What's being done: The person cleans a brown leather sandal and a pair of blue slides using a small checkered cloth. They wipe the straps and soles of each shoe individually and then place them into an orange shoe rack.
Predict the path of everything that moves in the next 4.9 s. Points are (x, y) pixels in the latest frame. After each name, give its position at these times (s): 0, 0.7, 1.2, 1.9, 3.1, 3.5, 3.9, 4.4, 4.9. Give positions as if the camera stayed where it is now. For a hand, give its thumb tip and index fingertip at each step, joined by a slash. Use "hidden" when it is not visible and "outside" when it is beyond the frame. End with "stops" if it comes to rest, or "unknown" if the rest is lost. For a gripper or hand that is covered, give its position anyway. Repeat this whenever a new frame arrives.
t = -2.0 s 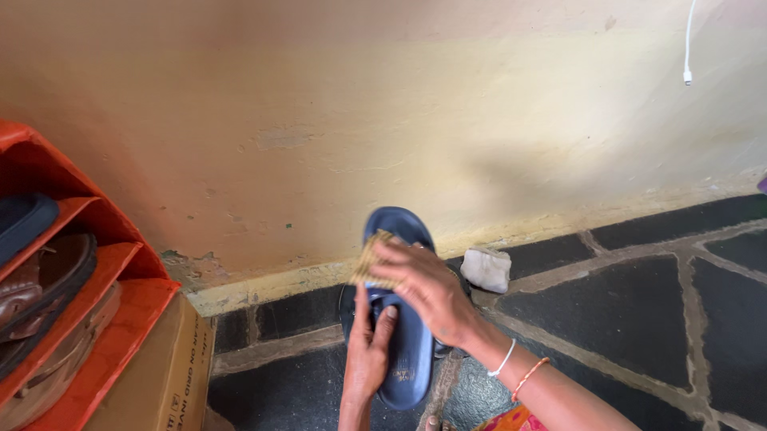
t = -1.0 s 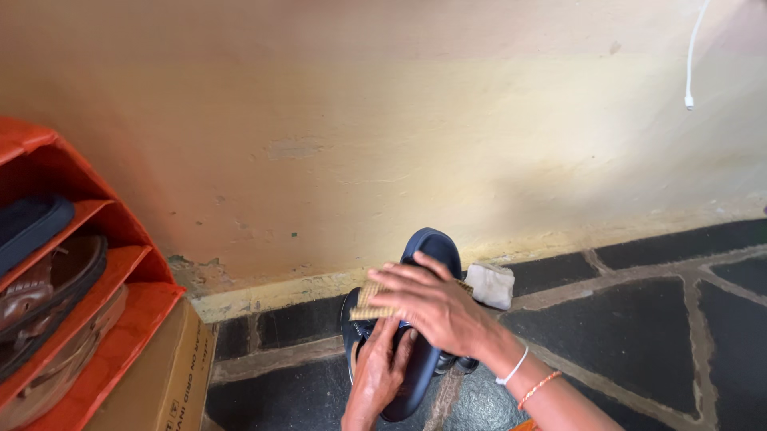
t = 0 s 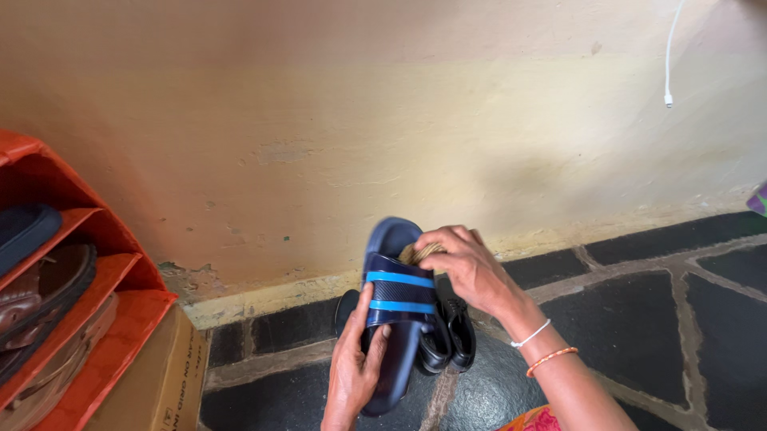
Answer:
navy slide with blue stripes: (394, 314) (393, 315) (392, 314) (388, 310) (392, 314) (323, 312) (332, 312) (330, 307) (350, 297)
small tan checkered cloth: (421, 253) (403, 246) (396, 244) (425, 243) (423, 264) (369, 334) (383, 307) (342, 321) (386, 311)
left hand: (389, 329)/(371, 282) (379, 332)/(367, 294) (379, 331)/(362, 296) (376, 326)/(360, 294) (385, 322)/(385, 316) (319, 320)/(326, 310) (337, 315)/(328, 310) (306, 328)/(337, 303) (329, 327)/(364, 299)
right hand: (444, 262)/(424, 268) (431, 261)/(394, 254) (416, 265)/(384, 255) (425, 250)/(423, 240) (431, 244)/(411, 224) (372, 317)/(373, 284) (387, 303)/(384, 271) (363, 349)/(342, 328) (356, 311)/(352, 303)

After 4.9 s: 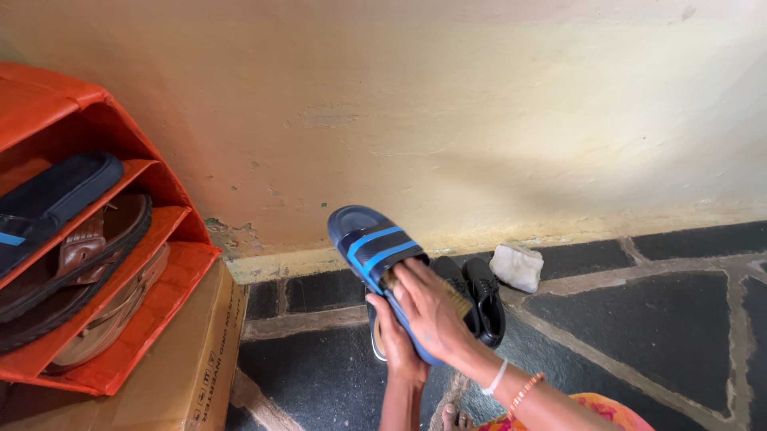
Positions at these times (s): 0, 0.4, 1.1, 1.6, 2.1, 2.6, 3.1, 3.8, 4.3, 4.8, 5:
navy slide with blue stripes: (392, 273) (399, 274) (408, 274) (418, 278) (432, 279) (376, 274) (354, 275) (354, 275) (381, 272) (330, 276) (333, 273)
small tan checkered cloth: (429, 291) (406, 313) (412, 304) (418, 297) (412, 215) (390, 303) (391, 313) (381, 326) (381, 284) (377, 335) (390, 315)
left hand: (370, 299)/(405, 277) (374, 301)/(406, 280) (391, 290)/(421, 282) (399, 294)/(427, 283) (417, 293)/(420, 276) (353, 295)/(387, 274) (333, 292)/(371, 268) (329, 290)/(373, 268) (351, 292)/(388, 275) (300, 296)/(346, 262) (302, 297)/(344, 263)
right hand: (399, 287)/(394, 279) (402, 287)/(394, 278) (410, 281)/(408, 290) (406, 283)/(409, 287) (421, 265)/(417, 243) (390, 330)/(386, 285) (419, 340)/(385, 312) (426, 356)/(376, 331) (413, 301)/(379, 273) (408, 361)/(374, 346) (408, 335)/(378, 320)

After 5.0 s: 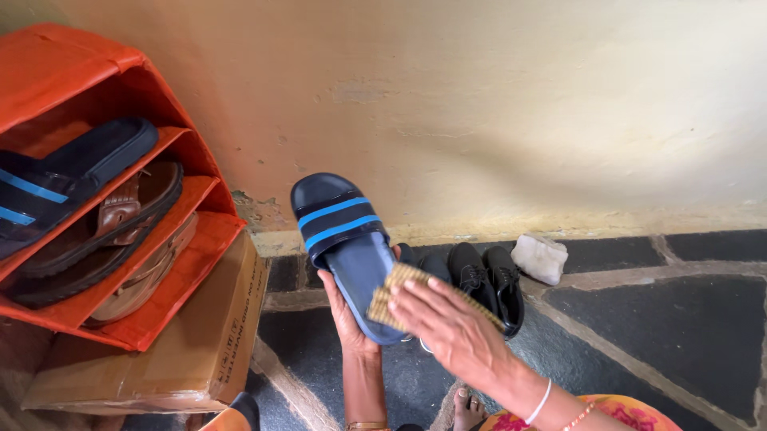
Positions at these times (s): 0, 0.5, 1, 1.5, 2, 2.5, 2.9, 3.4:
navy slide with blue stripes: (350, 254) (355, 255) (364, 258) (349, 282) (362, 263) (404, 276) (416, 294) (426, 304)
small tan checkered cloth: (405, 297) (380, 316) (385, 294) (386, 314) (412, 293) (424, 261) (460, 217) (476, 219)
left hand: (319, 275)/(361, 245) (318, 279)/(375, 242) (359, 284)/(359, 263) (304, 292)/(343, 253) (359, 270)/(373, 253) (390, 276)/(412, 280) (405, 292)/(423, 290) (417, 306)/(432, 307)
right hand: (422, 318)/(393, 301) (413, 343)/(373, 328) (421, 322)/(376, 298) (419, 340)/(379, 331) (436, 320)/(400, 285) (453, 279)/(412, 268) (489, 238)/(456, 213) (507, 229)/(477, 208)

